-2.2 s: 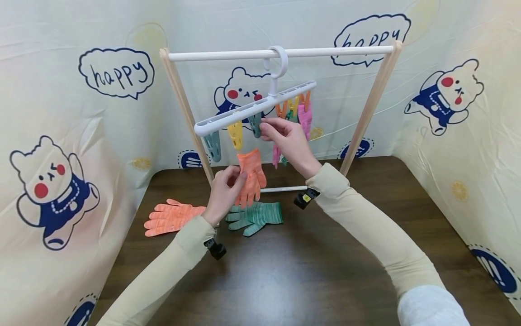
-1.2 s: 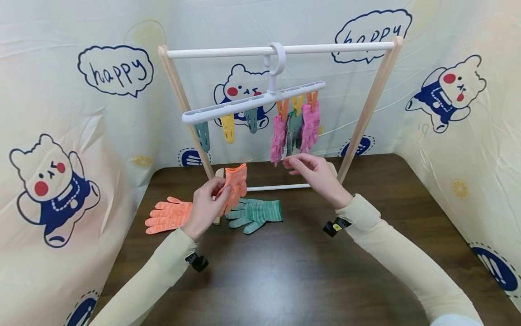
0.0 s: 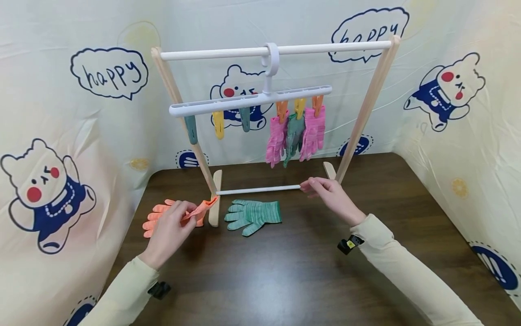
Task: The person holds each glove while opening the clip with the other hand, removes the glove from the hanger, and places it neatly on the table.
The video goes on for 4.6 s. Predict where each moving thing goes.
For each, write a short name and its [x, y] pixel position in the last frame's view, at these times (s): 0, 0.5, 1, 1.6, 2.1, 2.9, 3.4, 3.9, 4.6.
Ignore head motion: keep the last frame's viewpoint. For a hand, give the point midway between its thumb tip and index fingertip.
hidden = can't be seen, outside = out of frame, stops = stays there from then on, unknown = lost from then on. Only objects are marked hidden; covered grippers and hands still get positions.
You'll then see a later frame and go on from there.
orange knit glove: [199, 211] [186, 222] [184, 237] [176, 245] [172, 245] [153, 247] stops
left hand: [188, 216] [173, 228] [170, 244] [180, 253] [178, 250] [195, 231] [215, 217] [225, 200] [244, 179]
right hand: [298, 184] [299, 185] [301, 185] [302, 186] [302, 186] [301, 183] [297, 172] [293, 156] [288, 130]

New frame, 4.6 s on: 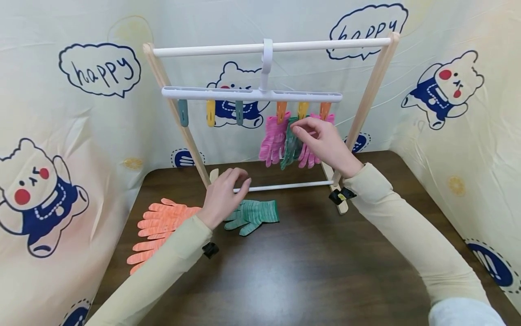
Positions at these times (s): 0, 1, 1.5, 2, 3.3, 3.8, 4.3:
pink knit glove: [274, 139] [274, 139] [274, 141] [272, 143] [273, 151] stops
left hand: [241, 179] [260, 138] [268, 125] [264, 125] [257, 123] stops
right hand: [286, 129] [280, 120] [277, 117] [276, 118] [270, 108] stops

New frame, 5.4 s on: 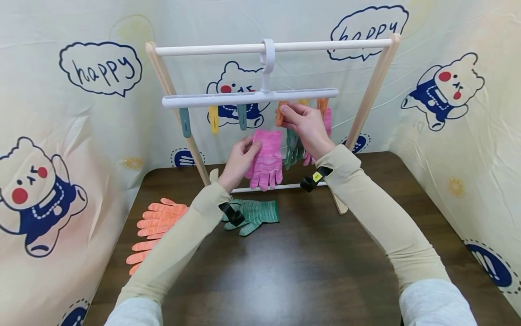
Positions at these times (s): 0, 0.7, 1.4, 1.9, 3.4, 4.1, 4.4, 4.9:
pink knit glove: [266, 159] [263, 169] [270, 179] [286, 192] [309, 201] [309, 204] stops
left hand: [254, 139] [253, 151] [265, 161] [284, 176] [311, 204] [312, 212] [311, 214] [307, 201]
right hand: [273, 105] [278, 107] [299, 135] [316, 158] [336, 176] [339, 185] stops

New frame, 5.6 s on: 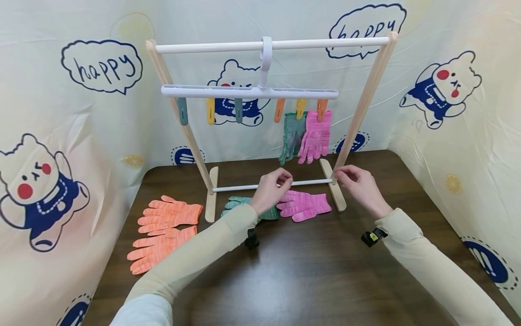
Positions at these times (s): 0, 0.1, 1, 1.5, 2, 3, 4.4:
green knit glove: [292, 137] [292, 137] [292, 137] [292, 137] [294, 138] [293, 144] [290, 149]
left hand: [285, 180] [284, 177] [273, 150] [277, 137] [284, 127] [282, 129] [278, 129]
right hand: [329, 171] [328, 168] [314, 145] [309, 127] [304, 117] [301, 118] [293, 109]

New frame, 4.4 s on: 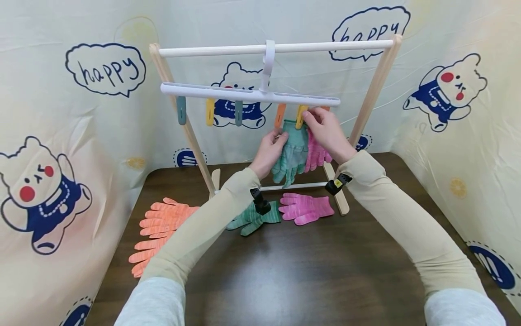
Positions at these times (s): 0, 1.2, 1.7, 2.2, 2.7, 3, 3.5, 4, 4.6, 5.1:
green knit glove: [292, 151] [294, 156] [293, 159] [290, 165] [286, 169] [283, 171] [280, 175] [276, 184] [271, 204] [268, 228]
left hand: [281, 132] [282, 135] [280, 140] [278, 149] [276, 154] [275, 156] [272, 161] [268, 170] [268, 186] [269, 212]
right hand: [296, 111] [294, 110] [296, 109] [297, 110] [300, 111] [301, 117] [306, 134] [310, 150] [309, 166] [309, 173]

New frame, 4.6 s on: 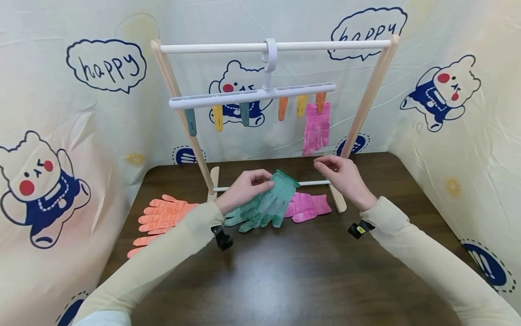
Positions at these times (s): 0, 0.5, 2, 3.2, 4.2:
green knit glove: [269, 201] [267, 225] [254, 248] stops
left hand: [267, 184] [268, 209] [259, 232] [267, 205] [269, 172]
right hand: [308, 164] [308, 170] [309, 180] [307, 168] [306, 137]

